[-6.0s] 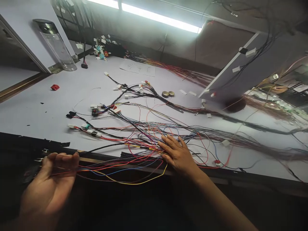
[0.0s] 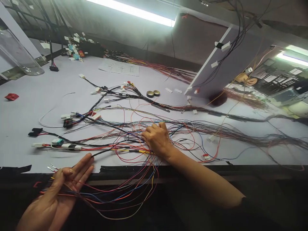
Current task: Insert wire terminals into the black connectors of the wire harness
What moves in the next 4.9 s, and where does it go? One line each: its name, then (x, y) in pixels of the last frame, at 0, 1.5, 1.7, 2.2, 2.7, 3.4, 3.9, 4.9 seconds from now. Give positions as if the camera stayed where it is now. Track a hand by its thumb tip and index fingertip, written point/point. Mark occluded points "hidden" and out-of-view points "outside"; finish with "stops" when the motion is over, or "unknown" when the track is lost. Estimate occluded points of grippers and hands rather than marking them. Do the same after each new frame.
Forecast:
multicoloured wire bundle with black connector: (123, 189) (125, 189) (126, 180) (111, 178) (104, 185) (97, 178) (90, 179) (69, 176)
left hand: (65, 168)/(68, 176) (82, 165)/(87, 172) (99, 153)/(105, 162) (53, 165)/(61, 166) (77, 153)/(89, 150) (76, 155)/(80, 149) (65, 161)/(70, 150) (56, 134)/(50, 126)
right hand: (143, 135)/(144, 138) (144, 142)/(148, 146) (147, 140)/(151, 144) (147, 137)/(147, 138) (104, 148)/(102, 145) (82, 154)/(89, 160) (86, 155)/(94, 165) (65, 200)/(80, 194)

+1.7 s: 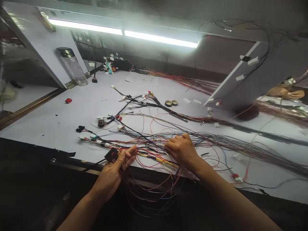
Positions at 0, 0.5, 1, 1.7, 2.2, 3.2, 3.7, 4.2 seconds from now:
multicoloured wire bundle with black connector: (144, 180) (132, 174) (130, 177) (123, 171) (116, 171) (102, 165) stops
left hand: (125, 150)/(130, 158) (92, 154)/(98, 155) (111, 146)/(119, 145) (109, 148)/(111, 144) (99, 152)/(104, 144) (96, 130)/(92, 123) (101, 117)/(103, 117) (97, 117)/(103, 118)
right hand: (165, 146)/(168, 150) (165, 143)/(164, 144) (132, 146)/(130, 143) (115, 148)/(117, 155) (116, 149)/(120, 160) (99, 182)/(108, 181) (99, 187)/(108, 183) (100, 183)/(110, 182)

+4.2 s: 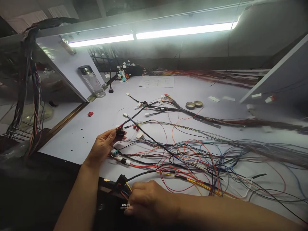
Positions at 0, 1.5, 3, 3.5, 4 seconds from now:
multicoloured wire bundle with black connector: (125, 188) (127, 181) (151, 198) (143, 198) (135, 198)
left hand: (116, 131)/(122, 131) (117, 138)/(123, 136) (116, 138)/(113, 128) unknown
right hand: (126, 217)/(136, 213) (128, 201)/(135, 206) (135, 179)/(136, 189) unknown

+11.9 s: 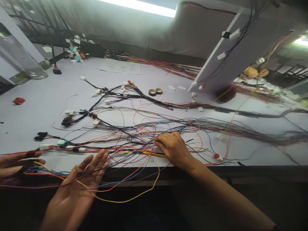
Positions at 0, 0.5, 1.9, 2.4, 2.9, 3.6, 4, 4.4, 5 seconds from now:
multicoloured wire bundle with black connector: (116, 167) (113, 169) (110, 173) (110, 173) (109, 170) (100, 173) (101, 172) stops
right hand: (156, 143)/(156, 143) (150, 141)/(151, 143) (147, 140)/(144, 141) (149, 141)/(143, 141) (146, 146)/(143, 146) (145, 144)/(143, 144) (150, 142)/(148, 143) (151, 143)/(148, 143) (155, 149)/(153, 144)

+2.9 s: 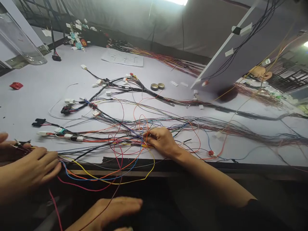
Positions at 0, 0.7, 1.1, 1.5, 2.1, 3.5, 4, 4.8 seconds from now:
multicoloured wire bundle with black connector: (108, 159) (100, 161) (101, 160) (101, 160) (103, 159) (103, 157) (95, 158) (95, 157)
left hand: (60, 207)/(73, 171) (137, 141)/(137, 135) (135, 136)/(137, 130) (134, 135)/(136, 129) (134, 136)/(136, 134) (147, 137)/(147, 139) (141, 135)/(140, 136) (140, 135)/(140, 137)
right hand: (146, 138)/(143, 138) (145, 137)/(143, 136) (150, 135)/(148, 135) (151, 136)/(148, 135) (155, 142)/(153, 137) (154, 137)/(152, 136) (154, 137)/(150, 137) (155, 141)/(155, 142)

